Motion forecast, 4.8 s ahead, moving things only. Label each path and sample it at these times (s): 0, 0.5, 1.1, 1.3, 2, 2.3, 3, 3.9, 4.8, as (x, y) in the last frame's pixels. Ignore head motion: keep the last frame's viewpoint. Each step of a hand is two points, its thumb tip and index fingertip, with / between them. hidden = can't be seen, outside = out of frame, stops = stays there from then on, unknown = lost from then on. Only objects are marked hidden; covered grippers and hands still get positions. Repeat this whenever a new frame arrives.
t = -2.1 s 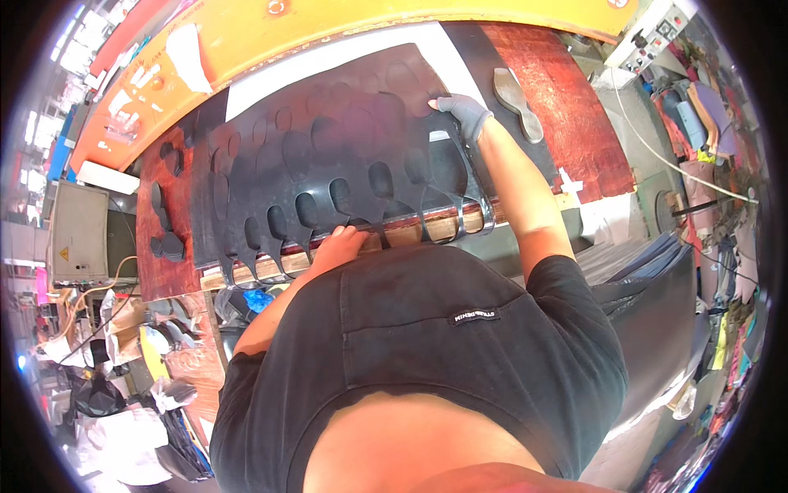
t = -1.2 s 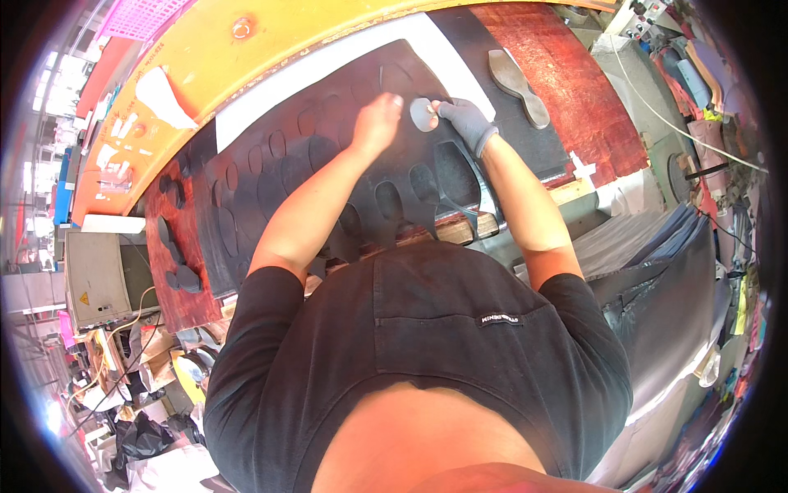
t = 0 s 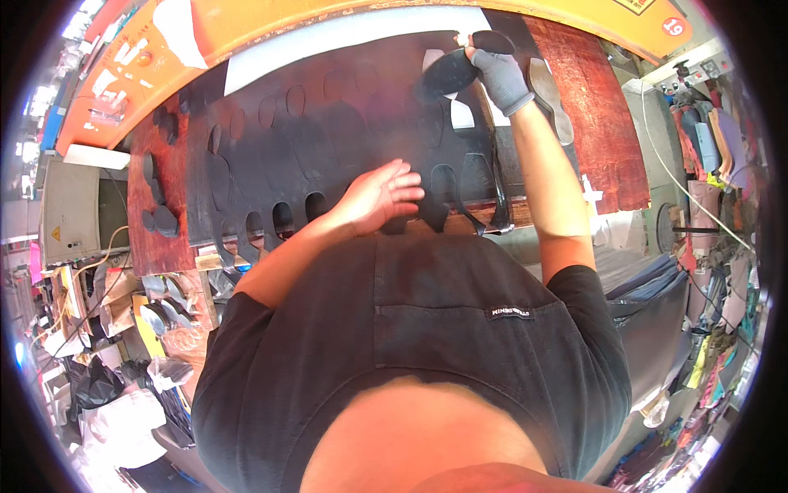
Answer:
black rubber sheet with sole-shaped cutouts: (345, 166) (351, 171) (352, 175) (353, 174) (345, 173) (335, 182) (341, 179) (336, 181) (350, 180)
stack of black cut soles: (465, 64) (428, 101) (432, 100) (434, 98) (381, 100) (385, 105) (392, 107) (393, 108) (402, 24)
left hand: (395, 158)/(410, 167) (424, 174)/(421, 178) (436, 163)/(451, 156) (441, 160)/(459, 163) (445, 160)/(458, 169) (379, 180)/(384, 171) (391, 158)/(412, 159) (396, 168)/(421, 160) (398, 160)/(415, 152)
right hand: (466, 50)/(457, 39) (427, 95)/(434, 69) (445, 151)/(437, 109) (448, 144)/(438, 109) (409, 128)/(398, 115) (407, 124)/(402, 109) (427, 144)/(400, 114) (433, 148)/(401, 118) (416, 8)/(444, 18)

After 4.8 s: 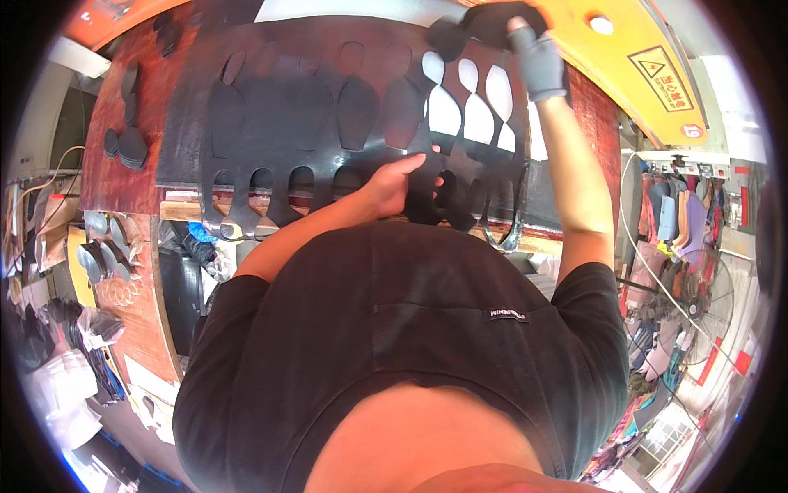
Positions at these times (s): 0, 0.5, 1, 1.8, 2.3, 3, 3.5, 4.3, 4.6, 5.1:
black rubber sheet with sole-shaped cutouts: (364, 158) (335, 143) (339, 147) (347, 229) (359, 265) (372, 178) (349, 168) (330, 178) (303, 186) (346, 183)
stack of black cut soles: (483, 27) (393, 72) (391, 65) (522, 162) (502, 244) (519, 162) (514, 30) (253, 117) (250, 112) (270, 106)
left hand: (423, 155)/(438, 151) (421, 173)/(427, 181) (214, 167)/(207, 184) (210, 245)/(207, 259) (204, 233)/(209, 244) (219, 155)/(208, 154) (245, 129)/(228, 123) (240, 141)/(224, 136) (220, 126)/(238, 128) (280, 148)/(250, 124)
right hand: (508, 21)/(522, 42) (409, 102)/(402, 85) (409, 99)/(404, 84) (545, 184)/(540, 171) (526, 243)/(517, 231) (546, 162)/(546, 153) (532, 41)/(536, 36) (248, 149)/(244, 127) (242, 146)/(243, 112) (301, 3)/outside

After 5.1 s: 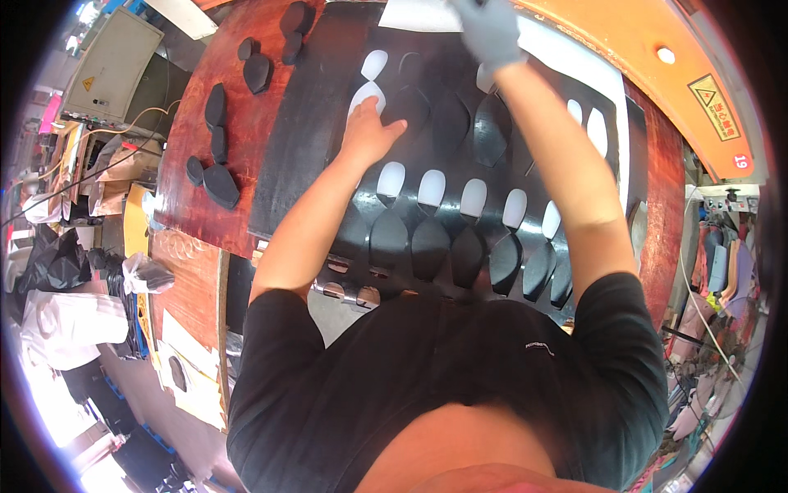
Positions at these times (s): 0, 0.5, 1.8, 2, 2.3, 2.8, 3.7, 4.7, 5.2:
black rubber sheet with sole-shaped cutouts: (458, 170) (456, 168) (461, 168) (465, 169) (461, 169) (461, 167) (450, 161) (468, 173) (474, 169)
stack of black cut soles: (400, 85) (419, 85) (540, 11) (472, 92) (469, 96) (468, 97) (467, 94) (512, 96) (518, 102)
left hand: (402, 126)/(373, 100) (400, 113)/(387, 109) (419, 105)/(396, 85) (442, 133)/(418, 108) (437, 128)/(420, 119) (440, 122)/(433, 116) (443, 97)/(448, 95) (486, 113)/(471, 111) (490, 112)/(487, 117)
right hand: (445, 1)/outside (425, 104)/(427, 89) outside (468, 123)/(456, 103) (464, 126)/(466, 100) (463, 125)/(465, 100) (470, 129)/(468, 102) (501, 129)/(509, 110) (505, 130)/(517, 114)

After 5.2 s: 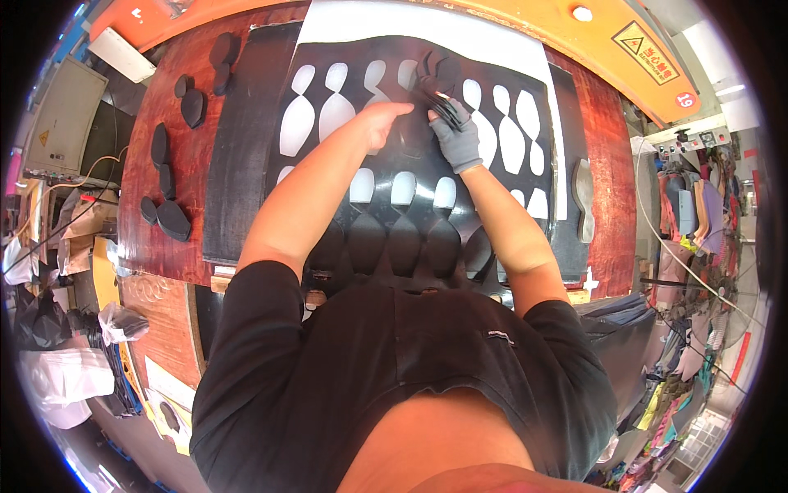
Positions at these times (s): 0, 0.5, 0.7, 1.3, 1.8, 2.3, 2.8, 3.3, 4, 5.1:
black rubber sheet with sole-shaped cutouts: (400, 160) (405, 163) (413, 167) (432, 167) (435, 163) (437, 180) stops
stack of black cut soles: (436, 89) (427, 82) (497, 31) (465, 104) (463, 101) (540, 46) (413, 150) (418, 143) stops
left hand: (410, 104)/(410, 110) (401, 87)/(416, 106) (395, 96)/(386, 95) (439, 113)/(436, 116) (439, 112)/(439, 116) (425, 98)/(414, 100) (431, 156)/(431, 141) (380, 152)/(385, 120) (381, 157)/(381, 131) (384, 161)/(381, 129)
right hand: (427, 118)/(437, 100) (429, 103)/(435, 82) (518, 17)/(520, 22) (455, 138)/(465, 115) (457, 141)/(467, 113) (552, 42)/(556, 46) (413, 213)/(403, 186) (445, 149)/(448, 137) (441, 147)/(447, 112) (455, 145)/(448, 136)

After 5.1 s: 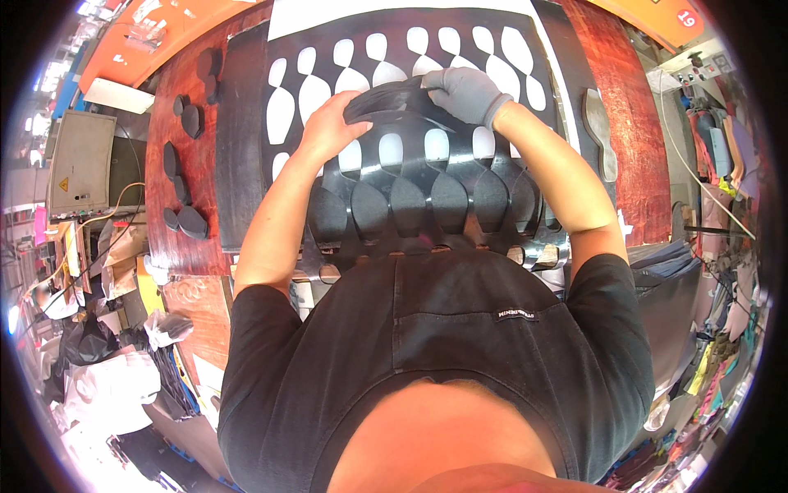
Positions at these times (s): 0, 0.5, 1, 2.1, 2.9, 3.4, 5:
stack of black cut soles: (394, 102) (394, 101) (399, 95) (401, 96) (401, 102) (400, 102) (390, 81)
left hand: (369, 127)/(360, 97) (368, 127)/(361, 95) (366, 125)/(376, 96) (362, 127)/(364, 111) (360, 128)/(363, 113) (360, 122)/(366, 88) (366, 62)/(353, 58)
right hand: (435, 95)/(428, 89) (442, 114)/(439, 110) (434, 99)/(436, 86) (433, 91)/(440, 92) (446, 99)/(442, 96) (433, 122)/(431, 77) (409, 102)/(415, 81)

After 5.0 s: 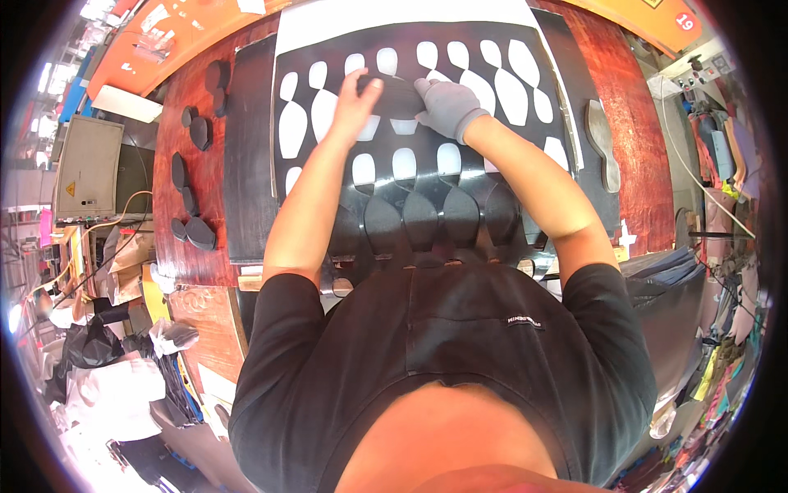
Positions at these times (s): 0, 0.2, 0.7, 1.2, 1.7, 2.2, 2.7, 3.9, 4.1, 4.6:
stack of black cut soles: (396, 96) (398, 96) (424, 119) (436, 118) (437, 124) (439, 127) (439, 120) (437, 129) (448, 118) (441, 127)
left hand: (373, 77)/(360, 73) (371, 78)/(370, 87) (418, 117)/(407, 88) (419, 129)/(428, 111) (413, 136)/(429, 124) (414, 137)/(429, 122) (416, 130)/(426, 114) (411, 137)/(424, 111) (425, 135)/(425, 106) (456, 165)/(447, 132)
right hand: (415, 117)/(421, 96) (420, 119)/(425, 96) (443, 132)/(441, 103) (449, 133)/(454, 107) (457, 151)/(460, 132) (462, 161)/(461, 146) (451, 146)/(457, 125) (457, 171)/(468, 141) (464, 132)/(484, 106) (438, 135)/(439, 125)

